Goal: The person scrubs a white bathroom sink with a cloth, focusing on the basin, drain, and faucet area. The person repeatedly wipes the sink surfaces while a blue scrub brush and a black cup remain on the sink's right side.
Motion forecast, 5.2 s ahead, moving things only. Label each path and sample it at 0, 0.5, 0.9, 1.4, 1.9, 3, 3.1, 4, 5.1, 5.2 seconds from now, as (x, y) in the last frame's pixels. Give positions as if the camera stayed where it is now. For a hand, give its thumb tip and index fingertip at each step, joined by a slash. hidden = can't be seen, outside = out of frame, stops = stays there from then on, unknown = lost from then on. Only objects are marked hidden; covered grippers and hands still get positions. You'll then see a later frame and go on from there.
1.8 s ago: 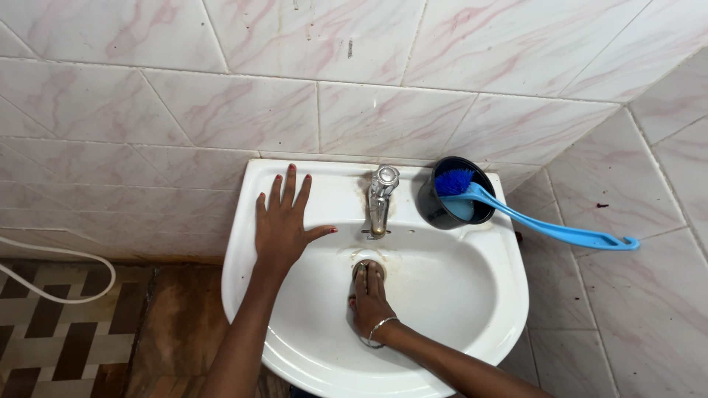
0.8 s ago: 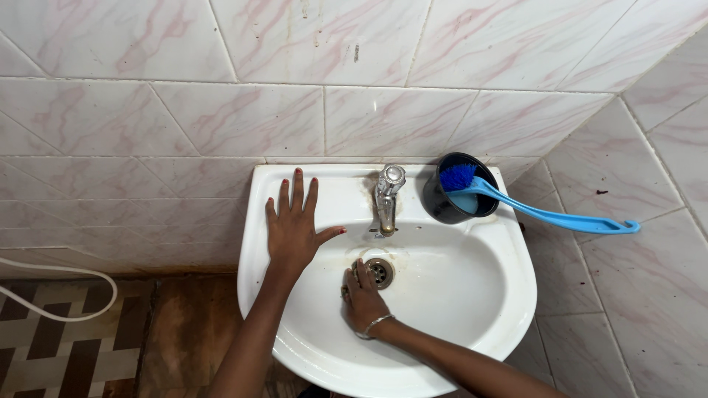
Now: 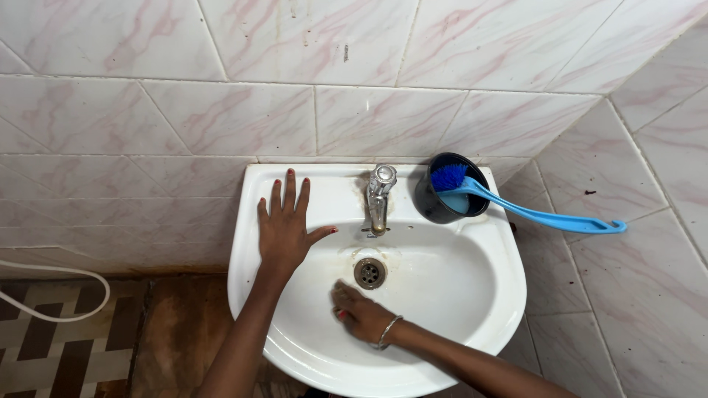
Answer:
olive-brown cleaning cloth: (342, 295) (378, 299) (346, 329) (352, 315) (366, 272) (314, 282) (326, 264) (307, 206) (288, 188) (306, 184)
left hand: (337, 231)/(305, 180) (335, 230)/(305, 179) (334, 229)/(305, 181) (326, 232)/(313, 187) (326, 232)/(313, 188) (323, 228)/(306, 191) (319, 226)/(305, 199) (304, 216)/(281, 187) (309, 202)/(296, 187) (327, 197)/(317, 181)
right hand: (343, 316)/(332, 293) (382, 320)/(363, 303) (354, 343)/(339, 331) (350, 336)/(340, 317) (362, 291)/(350, 263) (312, 302)/(314, 261) (322, 283)/(332, 246) (336, 204)/(330, 174) (382, 237)/(391, 201) (381, 238)/(391, 201)

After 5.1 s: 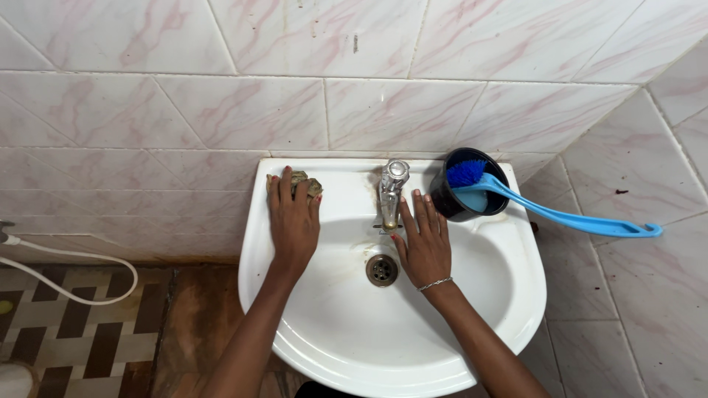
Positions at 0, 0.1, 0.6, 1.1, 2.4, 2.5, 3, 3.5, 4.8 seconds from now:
olive-brown cleaning cloth: (300, 184) (318, 180) (349, 203) (354, 199) (349, 180) (317, 177) (352, 167) (317, 165) (284, 198)
left hand: (320, 198)/(308, 183) (339, 193)/(329, 177) (359, 226)/(366, 205) (372, 227)/(371, 197) (342, 202)/(356, 180) (315, 189)/(322, 169) (354, 186)/(372, 166) (327, 177)/(334, 159) (275, 208)/(289, 185)

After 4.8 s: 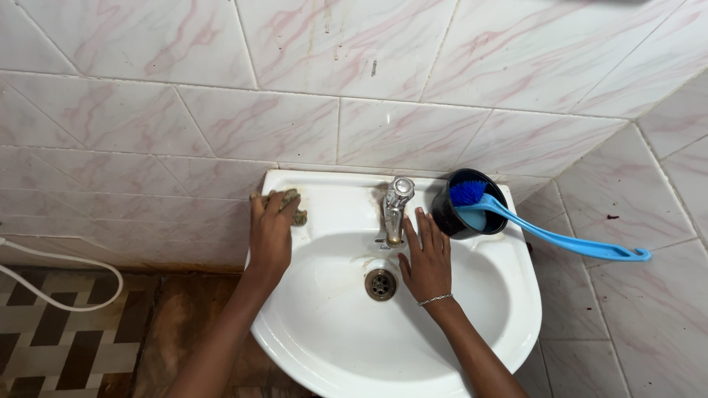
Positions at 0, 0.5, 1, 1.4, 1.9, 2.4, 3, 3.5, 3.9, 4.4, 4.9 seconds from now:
olive-brown cleaning cloth: (289, 209) (371, 202) (302, 199) (363, 204) (293, 211) (296, 192) (288, 217) (355, 199) (297, 197) (301, 241) (358, 194)
left hand: (280, 218)/(295, 197) (353, 217)/(378, 199) (288, 214)/(303, 191) (365, 220)/(380, 200) (287, 216)/(298, 203) (288, 205)/(298, 183) (277, 228)/(288, 203) (345, 206)/(359, 186) (283, 203)/(303, 188) (283, 255)/(307, 237) (361, 203)/(369, 190)
right hand: (402, 256)/(407, 216) (406, 255)/(407, 217) (406, 259)/(407, 220) (408, 264)/(409, 223) (413, 284)/(419, 245) (467, 314)/(484, 278) (475, 301)/(500, 265) (478, 301)/(499, 265) stops

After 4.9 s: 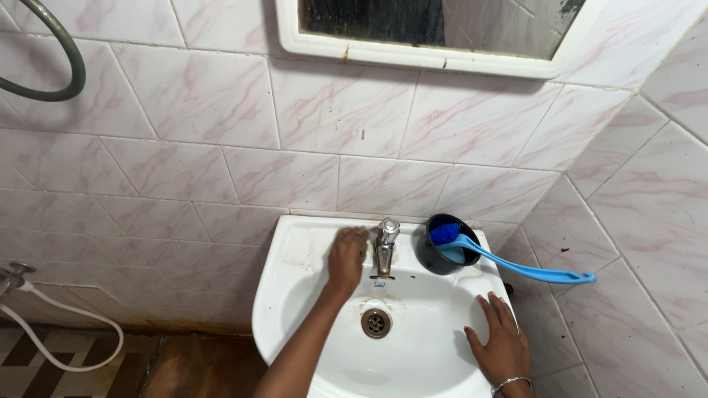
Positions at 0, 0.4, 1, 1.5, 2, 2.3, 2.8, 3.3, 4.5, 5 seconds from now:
olive-brown cleaning cloth: (356, 239) (309, 241) (308, 247) (291, 278) (292, 241) (293, 253) (291, 254) (310, 236) (312, 249) (289, 299)
left hand: (359, 246)/(365, 235) (301, 242)/(313, 229) (295, 251)/(309, 237) (273, 291)/(294, 267) (286, 244)/(293, 225) (284, 258)/(293, 238) (281, 263)/(291, 239) (318, 244)/(327, 222) (299, 250)/(313, 242) (268, 305)/(292, 291)

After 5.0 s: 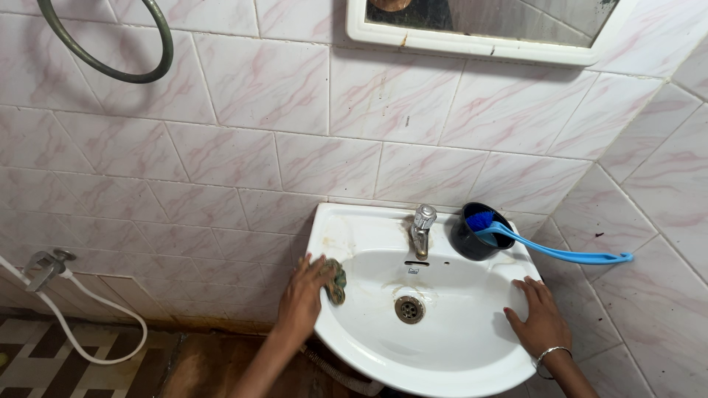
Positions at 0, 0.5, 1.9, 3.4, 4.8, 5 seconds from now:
olive-brown cleaning cloth: (332, 280) (340, 256) (378, 348) (453, 384) (502, 336) (496, 344)
left hand: (312, 284)/(335, 272) (324, 260)/(336, 246) (381, 365)/(396, 352) (348, 281)/(337, 247) (349, 276)/(345, 249) (348, 275)/(346, 247)
right hand: (507, 312)/(517, 282) (509, 314)/(518, 284) (511, 314)/(520, 294) (437, 367)/(434, 369) (495, 355)/(495, 351) (389, 353)/(392, 358)

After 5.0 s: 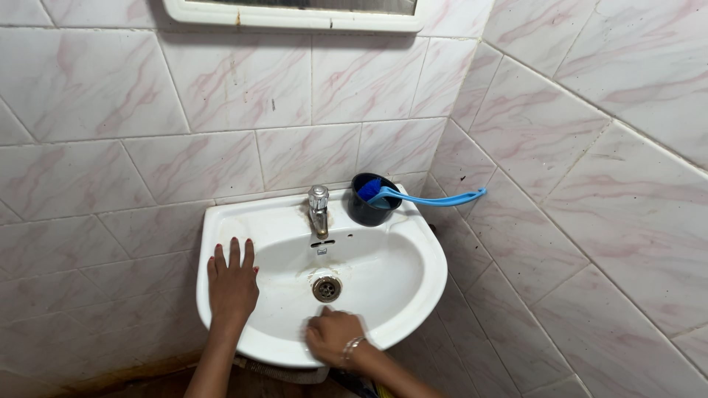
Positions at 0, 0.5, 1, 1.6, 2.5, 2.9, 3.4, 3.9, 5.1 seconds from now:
olive-brown cleaning cloth: (401, 290) (392, 312) (415, 231) (308, 316) (278, 320) (381, 287) (287, 321) (383, 277) (331, 278)
left hand: (255, 269)/(247, 242) (253, 270)/(247, 242) (255, 267)/(249, 241) (258, 266)/(251, 236) (281, 256)/(245, 216) (284, 254)/(245, 214) (285, 256)/(247, 213) (285, 256)/(249, 214) (290, 255)/(254, 211)
right hand: (308, 330)/(315, 334) (381, 334)/(377, 321) (411, 241)/(408, 227) (302, 323)/(305, 327) (271, 325)/(269, 317) (378, 308)/(371, 302) (291, 327)/(283, 322) (388, 302)/(381, 283) (321, 301)/(327, 276)

